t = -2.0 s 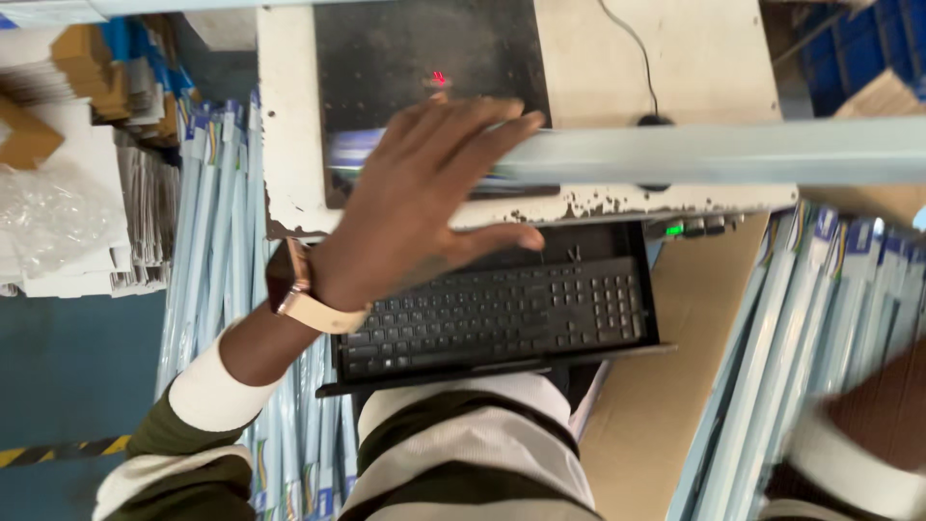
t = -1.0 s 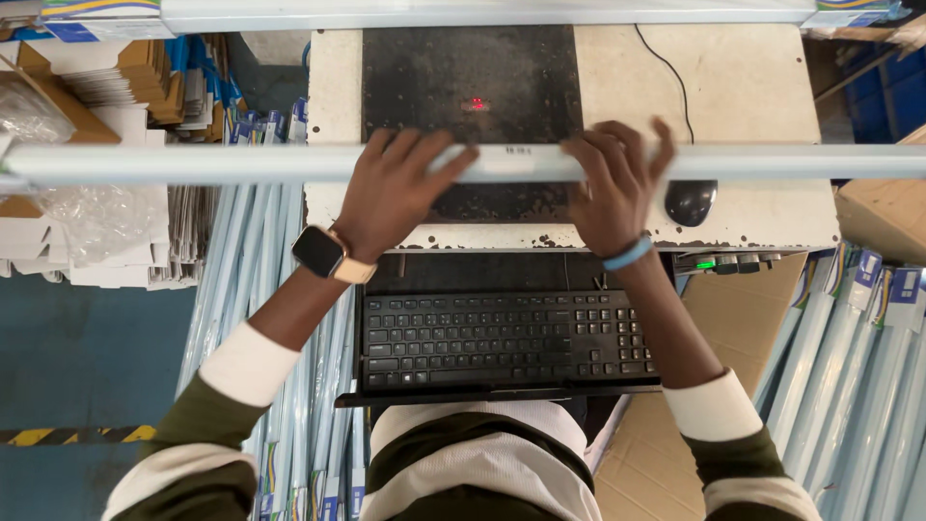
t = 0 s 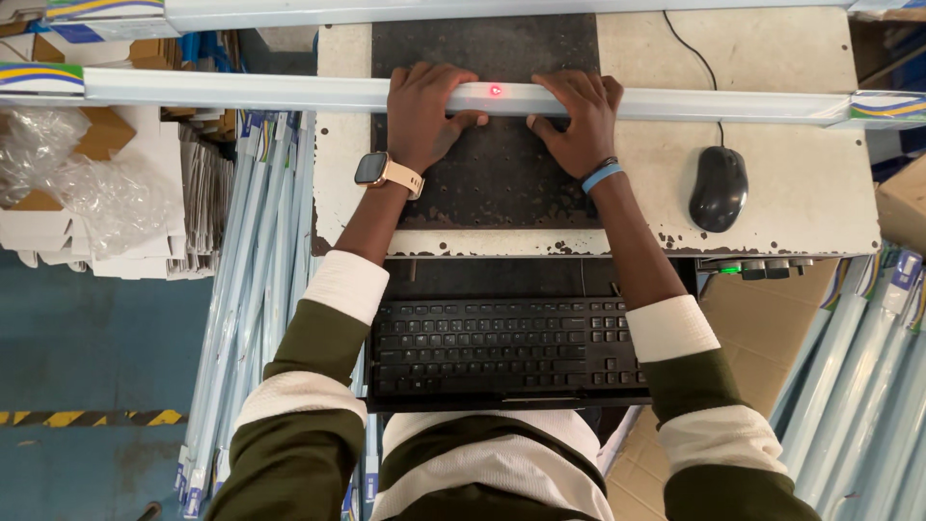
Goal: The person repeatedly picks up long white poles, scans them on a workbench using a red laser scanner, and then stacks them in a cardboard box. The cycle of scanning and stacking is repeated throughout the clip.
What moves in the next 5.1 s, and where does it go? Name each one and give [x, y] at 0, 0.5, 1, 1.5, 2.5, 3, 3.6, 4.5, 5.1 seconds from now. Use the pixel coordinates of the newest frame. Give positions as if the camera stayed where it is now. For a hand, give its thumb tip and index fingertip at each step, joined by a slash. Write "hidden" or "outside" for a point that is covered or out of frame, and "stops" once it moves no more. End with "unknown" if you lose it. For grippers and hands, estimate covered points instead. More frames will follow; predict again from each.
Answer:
right hand: [531, 120]/[536, 80] [526, 122]/[531, 84] [573, 176]/[594, 139] [569, 376]/[581, 357] [568, 371]/[584, 342] stops

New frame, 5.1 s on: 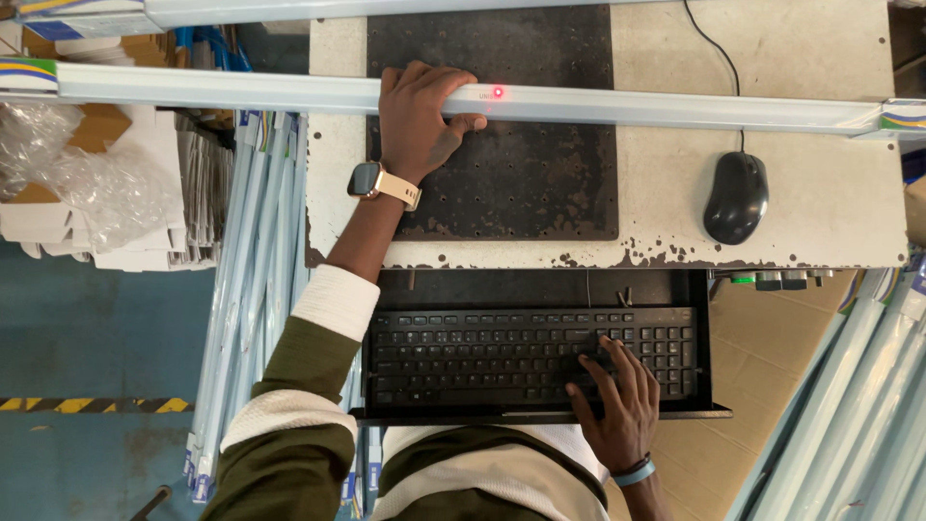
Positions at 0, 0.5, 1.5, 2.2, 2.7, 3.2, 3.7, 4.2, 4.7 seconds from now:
long white wrapped tube light: [472, 100] [478, 217] [225, 337] hidden hidden hidden hidden hidden hidden
long white wrapped tube light: hidden hidden hidden hidden hidden [807, 497] outside outside outside
left hand: [492, 124]/[470, 85] [482, 233]/[467, 210] [270, 372]/[236, 383] [221, 267]/[220, 257] [424, 253]/[432, 253] [355, 210]/[366, 199] [361, 245]/[383, 228] [367, 280]/[370, 262] [402, 299]/[411, 301]
right hand: [571, 384]/[585, 358] [578, 383]/[593, 358] [592, 363]/[603, 343] [585, 374]/[598, 351] [767, 481]/[785, 491] outside outside outside outside

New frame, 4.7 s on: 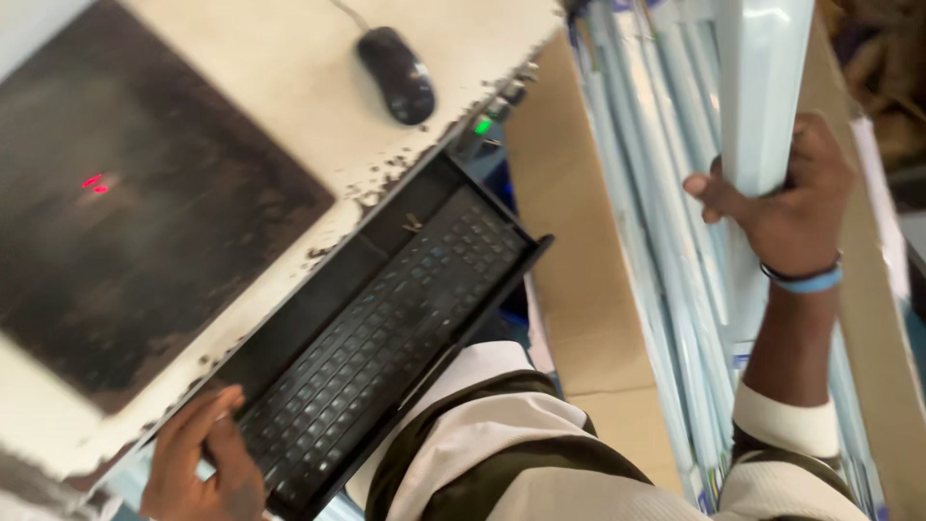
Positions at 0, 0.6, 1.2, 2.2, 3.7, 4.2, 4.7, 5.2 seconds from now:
long white wrapped tube light: [761, 87] [337, 280] [54, 80] outside outside stops
long white wrapped tube light: hidden hidden hidden hidden hidden [274, 221] [107, 171] [89, 185]
left hand: [214, 411]/[226, 403] [326, 493]/[299, 504] [122, 139]/[44, 74] outside [124, 253]/[52, 210] [259, 278]/[221, 232] [132, 211]/[70, 173] [151, 191]/[59, 159]
right hand: [696, 179]/[741, 153] [502, 203]/[485, 132] [530, 139]/[542, 96] [648, 315]/[692, 304] unknown

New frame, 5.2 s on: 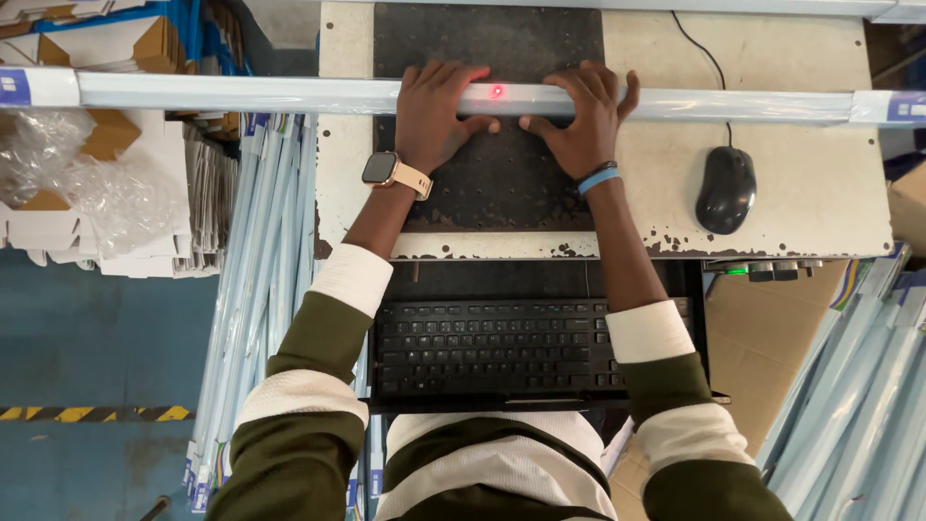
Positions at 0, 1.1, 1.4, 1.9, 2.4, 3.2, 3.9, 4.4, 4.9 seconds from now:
right hand: [519, 123]/[547, 88] [540, 135]/[567, 95] [577, 326]/[589, 311] [580, 369]/[591, 351] [583, 365]/[614, 333] [585, 364]/[609, 334] [587, 363]/[604, 334] stops

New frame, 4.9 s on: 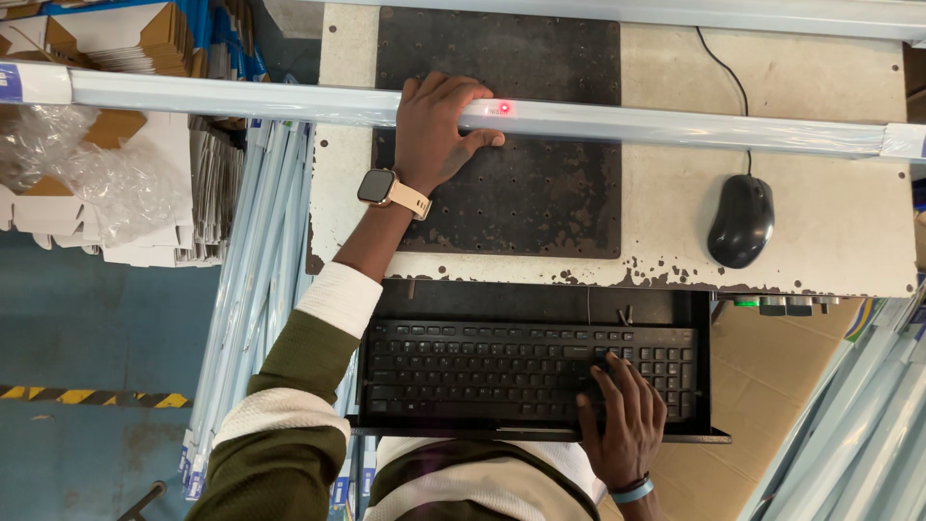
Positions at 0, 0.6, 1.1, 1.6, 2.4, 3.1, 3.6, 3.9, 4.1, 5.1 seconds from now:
long white wrapped tube light: [479, 114] [476, 116] [477, 253] [92, 405] [226, 346] hidden hidden hidden hidden hidden
long white wrapped tube light: hidden hidden hidden hidden hidden hidden hidden [727, 514] [724, 501] outside
left hand: [510, 147]/[484, 99] [506, 147]/[484, 102] [518, 269]/[485, 231] [68, 401]/[42, 422] [218, 333]/[210, 337] outside [375, 299]/[404, 299] unknown
right hand: [584, 394]/[599, 368] [583, 393]/[601, 363] [604, 356]/[642, 319] [577, 248]/[601, 202] [571, 257]/[599, 215] [573, 286]/[590, 244] outside outside outside outside

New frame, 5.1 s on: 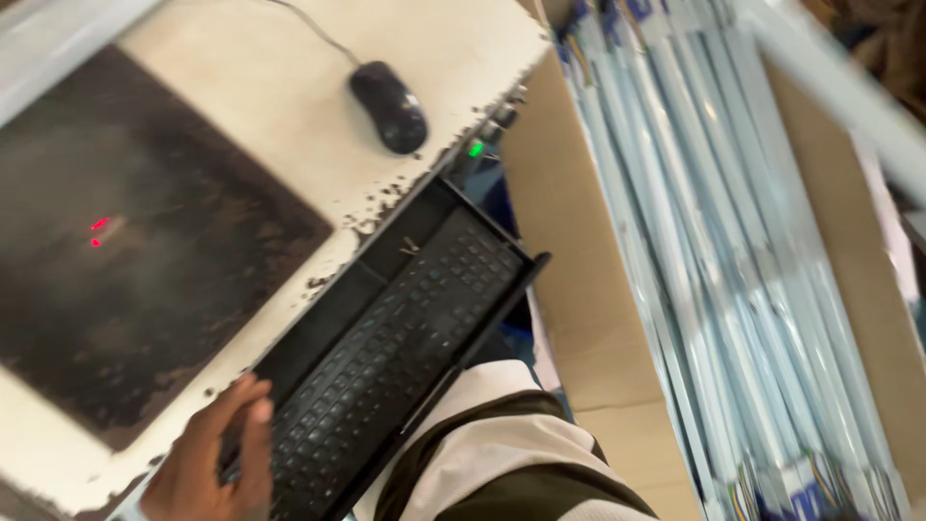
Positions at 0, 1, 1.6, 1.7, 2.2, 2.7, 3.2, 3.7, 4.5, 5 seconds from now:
long white wrapped tube light: [861, 101] [134, 207] [111, 218] [112, 217] [108, 218] [112, 216] [112, 213] stops
left hand: [257, 413]/[244, 394] [136, 258]/[80, 237] [162, 224]/[99, 208] [162, 225]/[99, 207] stops
right hand: [827, 290]/[881, 280] [193, 184]/[168, 139] [187, 193]/[153, 154] [187, 191]/[151, 153] [165, 207]/[114, 147] [446, 349]/[439, 316] [452, 335]/[448, 287] [431, 245]/[430, 201] [389, 208]/[401, 192] [388, 207]/[402, 198]

